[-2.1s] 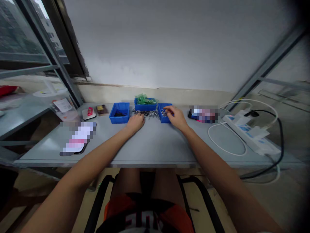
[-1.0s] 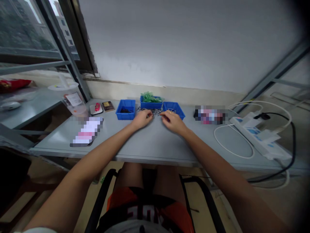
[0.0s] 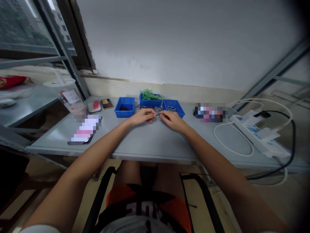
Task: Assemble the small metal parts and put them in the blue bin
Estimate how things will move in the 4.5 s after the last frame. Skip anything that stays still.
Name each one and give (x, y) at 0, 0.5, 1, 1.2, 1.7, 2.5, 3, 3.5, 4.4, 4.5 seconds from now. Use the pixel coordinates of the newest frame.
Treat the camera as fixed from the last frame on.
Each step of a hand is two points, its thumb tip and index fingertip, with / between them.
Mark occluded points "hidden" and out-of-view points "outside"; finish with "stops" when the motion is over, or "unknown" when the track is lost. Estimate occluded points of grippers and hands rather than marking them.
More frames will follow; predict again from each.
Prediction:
left hand: (157, 115)/(155, 118) (155, 118)/(155, 119) (156, 116)/(156, 118) (157, 116)/(158, 116) (154, 114)/(153, 116) (155, 120)/(155, 119) (155, 116)/(155, 119) (153, 121)/(154, 123) (154, 117)/(156, 118) (153, 118)/(155, 119)

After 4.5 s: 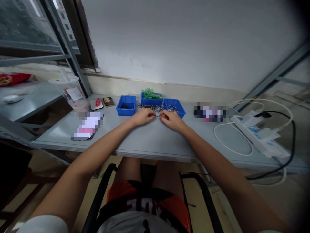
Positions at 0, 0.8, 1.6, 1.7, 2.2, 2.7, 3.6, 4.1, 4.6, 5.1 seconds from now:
left hand: (155, 117)/(156, 118) (130, 102)/(131, 100) (152, 116)/(150, 114) (150, 115)/(148, 116) (152, 116)/(154, 114) (154, 117)/(156, 115) (155, 115)/(157, 114) (157, 120)/(157, 120) (157, 118)/(157, 119) (153, 118)/(155, 119)

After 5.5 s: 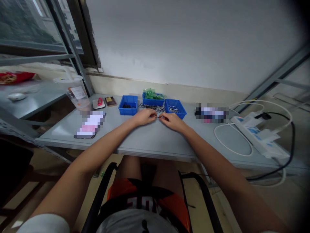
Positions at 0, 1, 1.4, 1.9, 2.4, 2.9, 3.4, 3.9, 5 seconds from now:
left hand: (155, 118)/(156, 118) (157, 117)/(158, 116) (158, 119)/(157, 120) (157, 120)/(157, 119) (156, 122)/(156, 122) (156, 116)/(157, 115) (157, 117)/(157, 116) (156, 116)/(157, 116) (137, 102)/(136, 102)

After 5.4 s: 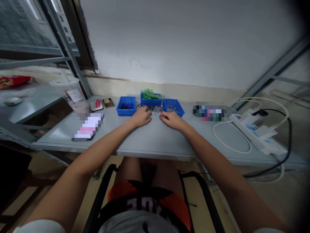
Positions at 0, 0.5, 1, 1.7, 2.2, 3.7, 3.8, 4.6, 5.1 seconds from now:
left hand: (151, 119)/(152, 115) (151, 118)/(151, 113) (152, 117)/(151, 115) (152, 117)/(150, 114) (151, 117)/(147, 117) (145, 114)/(145, 114) (148, 114)/(148, 114) (155, 117)/(156, 116) (155, 117)/(154, 117)

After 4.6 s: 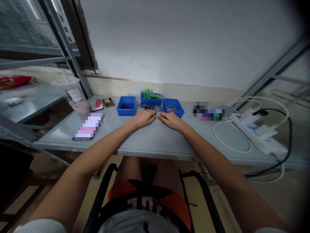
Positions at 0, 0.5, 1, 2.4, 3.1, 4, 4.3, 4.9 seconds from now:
left hand: (155, 117)/(156, 116) (155, 117)/(154, 117) (155, 116)/(152, 118) (157, 117)/(150, 118) (155, 115)/(153, 113) (156, 115)/(157, 109) (155, 117)/(159, 111) (153, 118)/(156, 115)

